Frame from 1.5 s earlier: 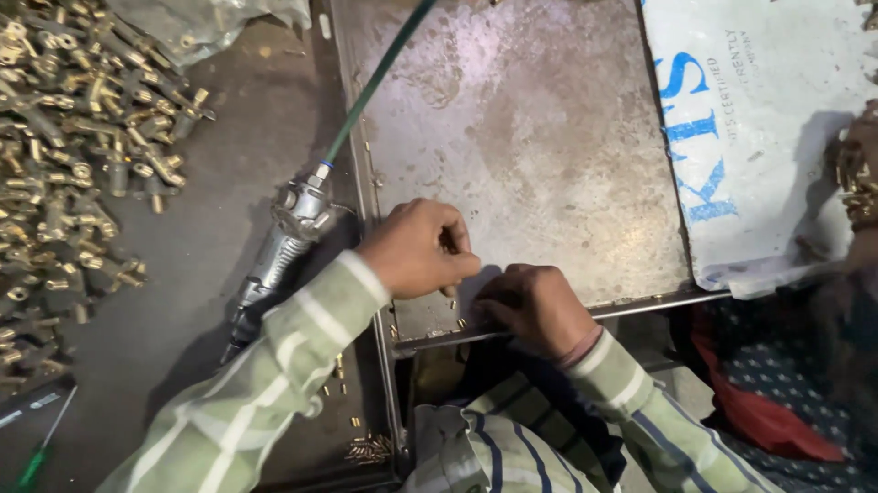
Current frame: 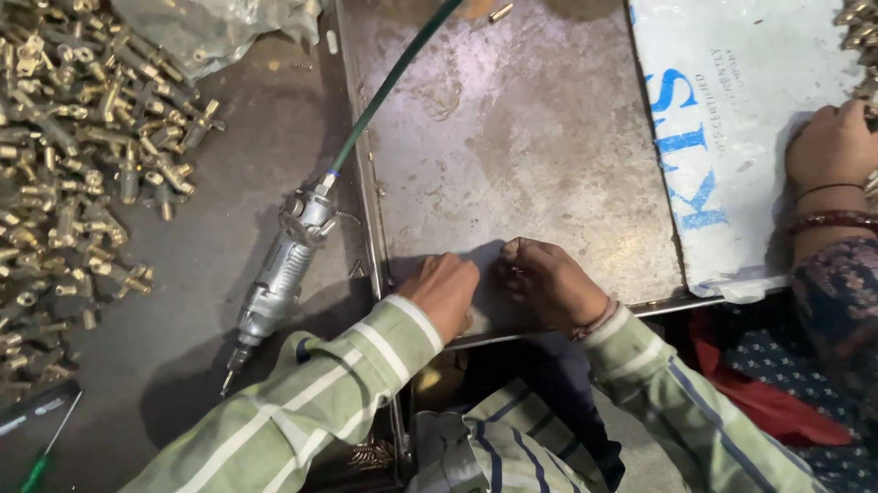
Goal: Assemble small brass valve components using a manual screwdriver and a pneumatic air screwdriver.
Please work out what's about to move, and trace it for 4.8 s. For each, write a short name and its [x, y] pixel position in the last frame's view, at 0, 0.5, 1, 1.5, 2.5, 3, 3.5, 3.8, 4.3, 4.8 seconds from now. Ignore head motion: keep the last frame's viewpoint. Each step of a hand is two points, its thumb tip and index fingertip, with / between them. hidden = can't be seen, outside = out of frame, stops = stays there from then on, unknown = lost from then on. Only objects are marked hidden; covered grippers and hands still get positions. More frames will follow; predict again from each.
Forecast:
silver pneumatic screwdriver with green hose: [285, 274] [285, 274] [285, 274] [285, 274] [285, 274] [285, 274] [264, 266] [238, 254] [246, 251] [253, 255]
handful of tiny metal valve parts: [514, 271] [512, 259] [503, 275] hidden hidden hidden [456, 301] [465, 277] [454, 263] [459, 257]
left hand: [465, 310]/[467, 285] [465, 315]/[468, 291] [472, 304]/[470, 284] [448, 317]/[453, 313] [339, 382]/[323, 377] [324, 382]/[316, 374] [334, 277]/[322, 273] [332, 242]/[336, 232] [347, 229]/[339, 225] [299, 208]/[292, 166]
right hand: [512, 254]/[505, 263] [519, 230]/[493, 246] [512, 239]/[491, 255] [524, 240]/[525, 258] [454, 283]/[451, 304] [411, 355]/[393, 344] [457, 286]/[446, 294] [476, 253]/[458, 263] [472, 221]/[438, 242] [465, 225]/[439, 240]

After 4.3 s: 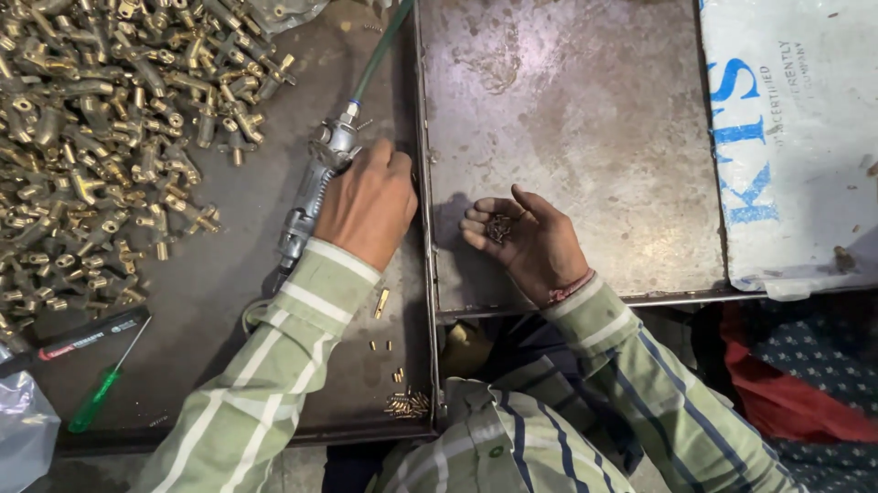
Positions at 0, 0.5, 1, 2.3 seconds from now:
left hand: [404, 182]/[396, 177] [361, 157]/[359, 116] [340, 86]/[345, 83] [487, 287]/[487, 290]
right hand: [520, 188]/[484, 205] [512, 192]/[484, 205] [514, 192]/[497, 213] [566, 213]/[558, 229]

